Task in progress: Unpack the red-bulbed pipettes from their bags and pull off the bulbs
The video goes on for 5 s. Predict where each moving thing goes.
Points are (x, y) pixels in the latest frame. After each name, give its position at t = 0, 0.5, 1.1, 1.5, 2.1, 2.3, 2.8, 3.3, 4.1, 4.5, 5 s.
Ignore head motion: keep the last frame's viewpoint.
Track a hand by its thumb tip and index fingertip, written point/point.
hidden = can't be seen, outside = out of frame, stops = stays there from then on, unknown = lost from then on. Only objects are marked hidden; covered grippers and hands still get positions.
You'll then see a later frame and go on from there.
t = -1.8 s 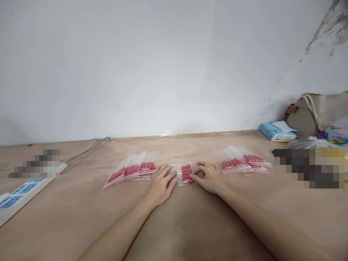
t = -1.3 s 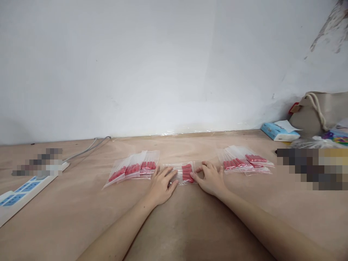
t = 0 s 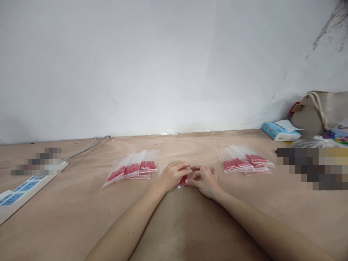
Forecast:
left hand: (188, 173)/(191, 174) (184, 172)/(188, 173) (185, 172)/(189, 173) (186, 177)/(187, 178) (183, 174)/(189, 176) (181, 172)/(188, 175) (178, 172)/(181, 170) (177, 180)/(178, 169) (179, 182)/(179, 171) (178, 183)/(179, 172) (178, 182)/(181, 173)
right hand: (186, 179)/(191, 184) (194, 175)/(187, 171) (192, 174)/(187, 178) (192, 174)/(190, 179) (191, 175)/(189, 179) (190, 177)/(189, 181) (193, 177)/(190, 176) (188, 189)/(186, 179) (191, 186)/(190, 180) (192, 187)/(191, 179) (197, 183)/(192, 177)

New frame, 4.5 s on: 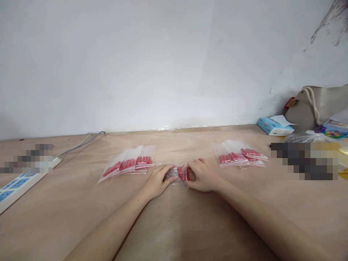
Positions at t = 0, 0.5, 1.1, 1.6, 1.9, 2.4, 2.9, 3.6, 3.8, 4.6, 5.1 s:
clear zip bag of pipettes: (176, 174) (178, 173) (178, 172) (176, 170) (174, 167) (175, 166) (175, 167) (176, 177) (175, 178) (167, 179) (168, 179)
bunch of red-bulbed pipettes: hidden (184, 171) (187, 169) (204, 155) (206, 151) (197, 152) stops
bunch of red-bulbed pipettes: hidden hidden hidden (172, 165) (172, 165) (172, 165) (172, 165) (177, 175) (178, 175) (190, 151) (189, 153)
right hand: (188, 181)/(187, 174) (193, 177)/(189, 171) (197, 174)/(194, 164) (212, 152)/(213, 150) (209, 157)/(207, 154) (200, 162)/(193, 157) (194, 164)/(191, 161) (185, 178)/(187, 173) (187, 178)/(186, 174) (197, 155)/(189, 153) (191, 163)/(187, 162)

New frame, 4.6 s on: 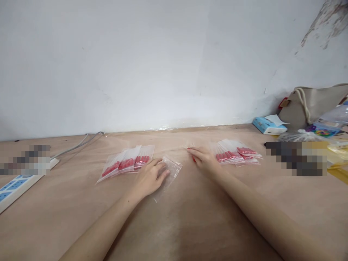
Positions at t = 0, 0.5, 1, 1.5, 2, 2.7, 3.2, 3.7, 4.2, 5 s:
clear zip bag of pipettes: (166, 177) (167, 178) (165, 181) (142, 160) (124, 159) stops
clear zip bag of pipettes: (220, 154) (220, 154) (220, 154) hidden hidden (220, 153) (216, 157) (188, 180) (175, 180) (175, 181)
left hand: (169, 171)/(168, 167) (171, 175)/(172, 166) (162, 170)/(162, 163) (143, 154)/(144, 149) (122, 149)/(121, 146) (171, 174)/(173, 171) (170, 173)/(172, 173) (166, 163)/(168, 159) (166, 169)/(164, 163) (183, 172)/(192, 171)
right hand: (194, 154)/(187, 152) (189, 162)/(184, 161) (191, 158)/(190, 159) (196, 155)/(195, 155) (210, 154)/(209, 154) (217, 156)/(221, 160) (213, 164)/(217, 152) (186, 175)/(183, 171) (191, 168)/(196, 172) (186, 177)/(190, 181)

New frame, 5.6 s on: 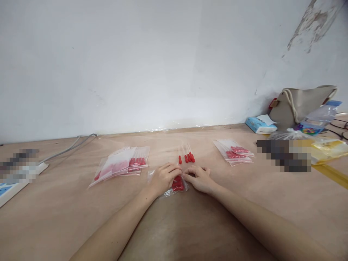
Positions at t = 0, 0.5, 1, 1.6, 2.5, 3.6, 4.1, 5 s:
pair of red-bulbed pipettes: hidden hidden hidden hidden (176, 177) (209, 140) (194, 153) (194, 153)
left hand: (177, 173)/(182, 175) (178, 175)/(183, 178) (172, 172)/(183, 172) (173, 190)/(173, 169) (175, 192)/(175, 175) (174, 191)/(174, 175) (174, 191)/(174, 176) (171, 190)/(174, 179)
right hand: (182, 174)/(184, 180) (186, 174)/(187, 181) (187, 178)/(180, 175) (182, 177)/(178, 173) (184, 179)/(178, 178) (216, 141)/(217, 137) (199, 159)/(193, 157) (186, 182)/(183, 179)

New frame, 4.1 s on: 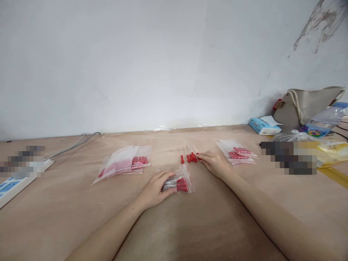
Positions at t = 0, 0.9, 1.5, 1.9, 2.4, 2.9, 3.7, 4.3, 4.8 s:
pair of red-bulbed pipettes: hidden hidden (178, 179) (183, 177) (210, 156) (202, 153) stops
red-bulbed pipette: hidden hidden hidden (177, 185) (177, 185) (177, 185) (177, 185) (199, 162) (202, 152)
right hand: (201, 159)/(196, 157) (188, 181)/(185, 178) (187, 189)/(184, 182) (186, 180)/(187, 177) (218, 151)/(215, 147) (206, 159)/(201, 157) (188, 182)/(186, 180) (205, 158)/(205, 158) (204, 157)/(204, 154)

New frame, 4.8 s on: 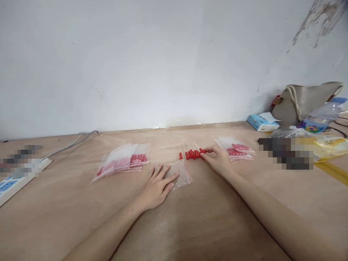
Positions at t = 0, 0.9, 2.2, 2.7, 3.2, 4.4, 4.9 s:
clear zip bag of pipettes: (175, 175) (136, 151) (131, 155) stops
clear zip bag of pipettes: (238, 146) (233, 148) (172, 185) (172, 186) (172, 187) (171, 190) (170, 192)
left hand: (173, 185)/(178, 175) (129, 151)/(123, 142) (177, 185)/(181, 176) (177, 179)/(184, 170) (181, 174)/(184, 177) (182, 175)/(183, 178) (173, 171)/(182, 173)
right hand: (202, 154)/(203, 151) (232, 148)/(232, 149) (185, 179)/(190, 183) (184, 179)/(187, 183) (182, 180)/(188, 184) (186, 175)/(187, 182) (188, 175)/(188, 180)

